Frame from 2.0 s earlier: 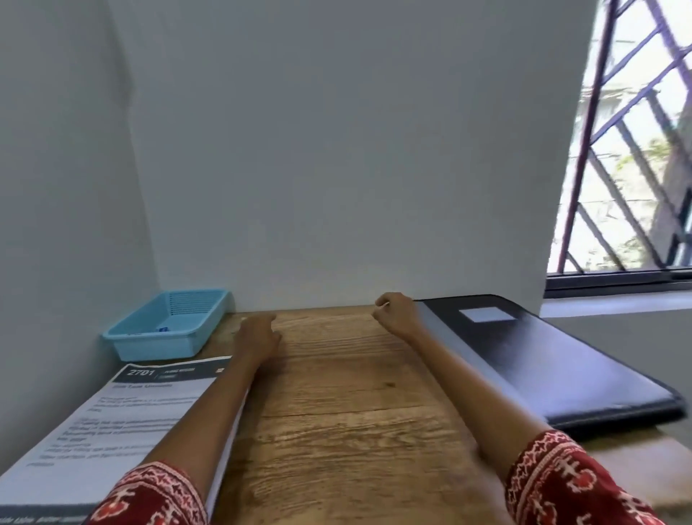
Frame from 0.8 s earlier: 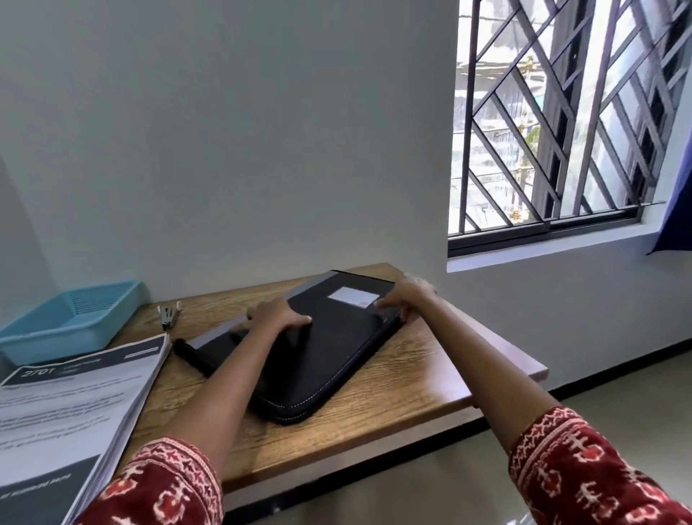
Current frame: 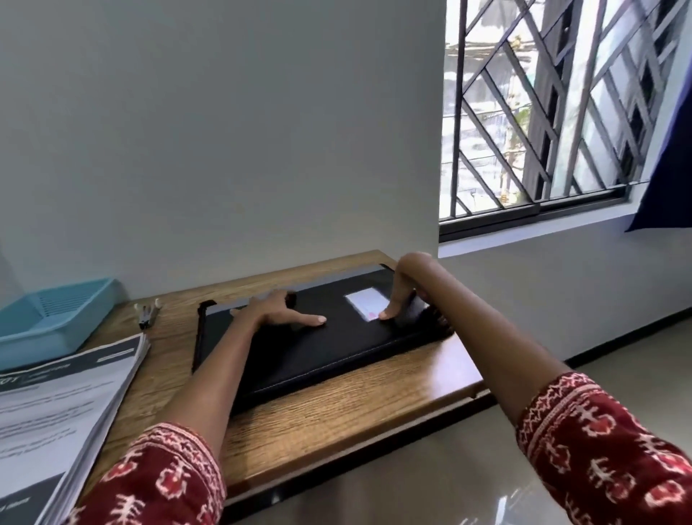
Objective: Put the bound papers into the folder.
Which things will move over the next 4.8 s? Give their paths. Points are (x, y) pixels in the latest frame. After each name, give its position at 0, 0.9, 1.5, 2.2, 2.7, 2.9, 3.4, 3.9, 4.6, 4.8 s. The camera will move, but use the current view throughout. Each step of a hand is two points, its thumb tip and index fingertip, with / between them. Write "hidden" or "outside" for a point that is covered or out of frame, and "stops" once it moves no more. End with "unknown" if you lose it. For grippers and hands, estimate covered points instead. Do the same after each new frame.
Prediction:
black zippered document folder: (319, 333) (313, 320) (314, 319) (323, 317) (323, 319) (327, 318) (331, 315) (324, 310) (347, 306) (358, 299)
left hand: (328, 321)/(294, 300) (321, 297)/(307, 283) (321, 295)/(301, 283) (304, 370)/(283, 309) (322, 362)/(284, 310) (342, 357)/(290, 312) (228, 339)/(271, 314) (229, 351)/(267, 322) (342, 362)/(336, 331) (371, 350)/(364, 316)
right hand: (382, 301)/(413, 295) (412, 272)/(405, 267) (435, 281)/(421, 287) (434, 293)/(424, 294) (453, 312)/(453, 297) (459, 311)/(459, 295) (449, 304)/(448, 293) (421, 301)/(416, 292) (415, 318)/(410, 312) (438, 305)/(428, 298)

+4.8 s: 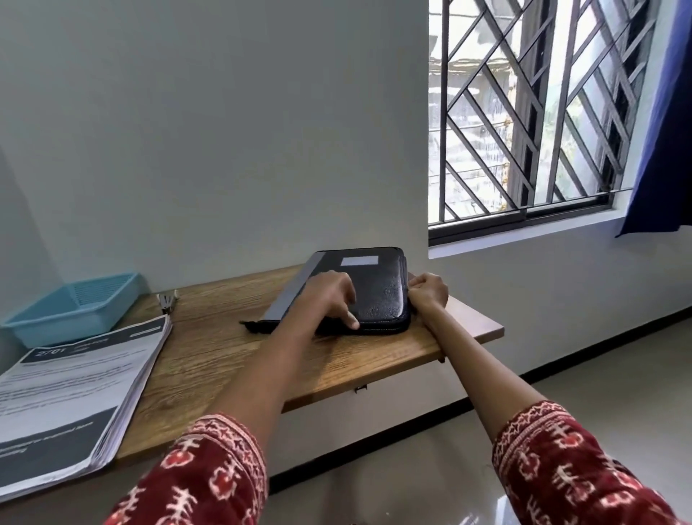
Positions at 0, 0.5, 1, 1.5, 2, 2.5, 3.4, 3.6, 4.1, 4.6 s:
black zippered document folder: (348, 286) (342, 288) (320, 293) (329, 290) (326, 293) stops
left hand: (358, 326)/(354, 299) (322, 330)/(293, 327) (316, 333)/(275, 324) (328, 318)/(303, 327) (294, 337)/(295, 323) (291, 335)/(292, 321) (299, 331)/(295, 323) (298, 340)/(290, 324) (300, 337)/(296, 338) (300, 341)/(290, 316)
right hand: (417, 292)/(409, 286) (414, 293)/(403, 285) (390, 291)/(389, 287) (403, 307)/(406, 297) (345, 329)/(346, 320) (312, 341)/(315, 332) (308, 342)/(312, 332) (307, 338)/(319, 321) (286, 359)/(293, 345) (385, 304)/(405, 287)

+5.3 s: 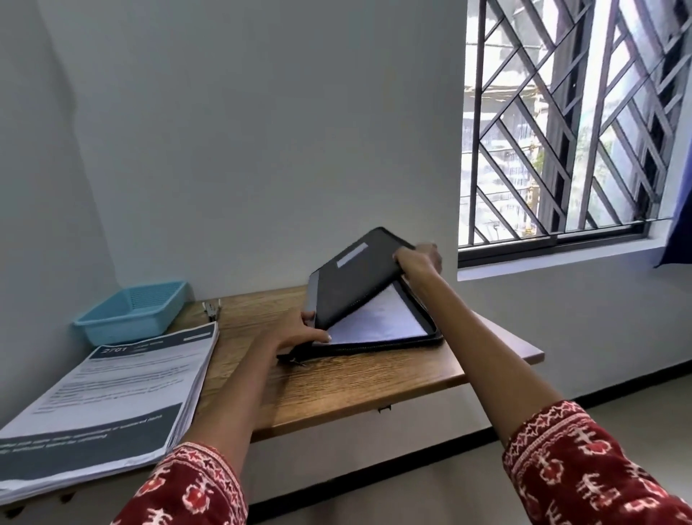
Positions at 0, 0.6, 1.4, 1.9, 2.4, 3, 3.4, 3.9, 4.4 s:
black zippered document folder: (362, 303) (325, 311) (348, 318) stops
bound printed papers with dark bands: (117, 395) (117, 395) (117, 395) (117, 395) (117, 395) (139, 400) (140, 411) (143, 413) (147, 415)
left hand: (331, 336)/(324, 318) (267, 315)/(263, 311) (281, 313)/(279, 303) (350, 334)/(337, 321) (198, 338)/(204, 336) (92, 371)/(82, 364) (92, 354)/(87, 337) (98, 349)/(93, 340) (93, 349)/(95, 340)
right hand: (400, 255)/(408, 256) (383, 293)/(386, 296) (436, 289)/(445, 296) (413, 316)/(425, 303) (280, 322)/(286, 318) (150, 345)/(162, 324) (143, 372)/(152, 334) (140, 372)/(151, 335) (138, 349)/(154, 333)

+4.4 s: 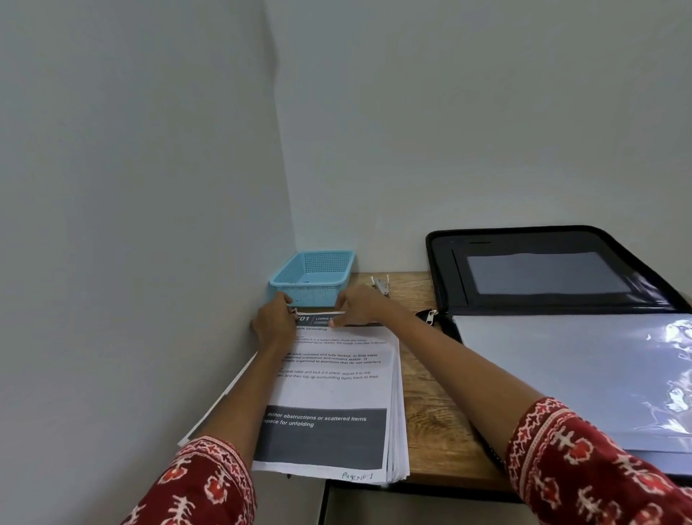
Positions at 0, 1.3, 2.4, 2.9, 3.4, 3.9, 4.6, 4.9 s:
bound printed papers with dark bands: (330, 386) (462, 232) outside outside outside outside outside outside
left hand: (286, 311)/(288, 302) (416, 174)/(338, 135) outside/(680, 341) outside/(686, 332) outside outside outside outside
right hand: (328, 320)/(338, 305) (579, 197)/(588, 188) outside outside outside outside outside outside

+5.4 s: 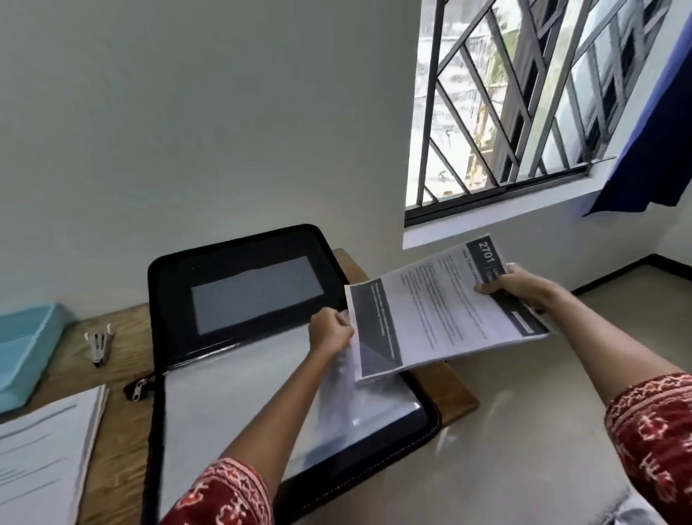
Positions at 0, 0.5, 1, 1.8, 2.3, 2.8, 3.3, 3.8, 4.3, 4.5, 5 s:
bound printed papers with dark bands: (438, 308) (454, 300) (444, 314) (429, 337) (437, 343) (441, 340) (439, 326) (433, 328) (430, 326) (428, 316) (431, 296)
left hand: (346, 332)/(350, 333) (359, 328)/(355, 331) (359, 321)/(355, 315) (369, 322)/(366, 309) (353, 326)/(359, 328) (358, 305)/(359, 308) (373, 336)/(368, 318) (370, 341)/(368, 319) (372, 359)/(363, 334) (395, 377)/(375, 358) (412, 367)/(405, 377)
right hand: (478, 290)/(478, 286) (485, 275)/(482, 270) (473, 295)/(470, 291) (365, 304)/(363, 303) (371, 306)/(368, 305) (366, 314)/(360, 311) (361, 306)/(356, 302) (433, 289)/(453, 273) (461, 308)/(463, 307) (458, 296)/(452, 296) (463, 283)/(448, 274)

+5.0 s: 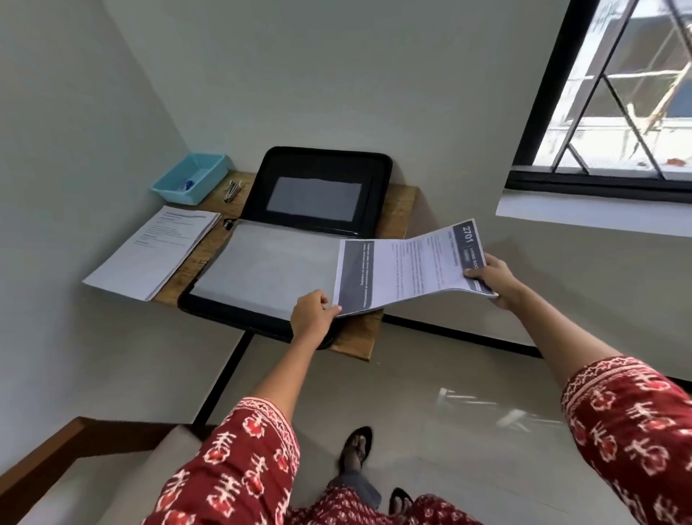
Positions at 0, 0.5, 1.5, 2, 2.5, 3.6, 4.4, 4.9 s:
bound printed papers with dark bands: (409, 268) (409, 264) (408, 259) (409, 264) (410, 267) (380, 258) (367, 278) (426, 280)
left hand: (338, 305)/(328, 307) (316, 309)/(325, 302) (313, 335)/(317, 324) (299, 295)/(298, 290) (321, 275)/(320, 285) (315, 259)/(313, 262) (316, 258)/(320, 250) (343, 292)/(343, 257)
right hand: (469, 277)/(464, 261) (465, 274)/(462, 256) (465, 272)/(463, 253) (461, 277)/(458, 258) (466, 284)/(462, 267) (441, 261)/(433, 252) (357, 261)/(360, 265) (408, 261)/(422, 262)

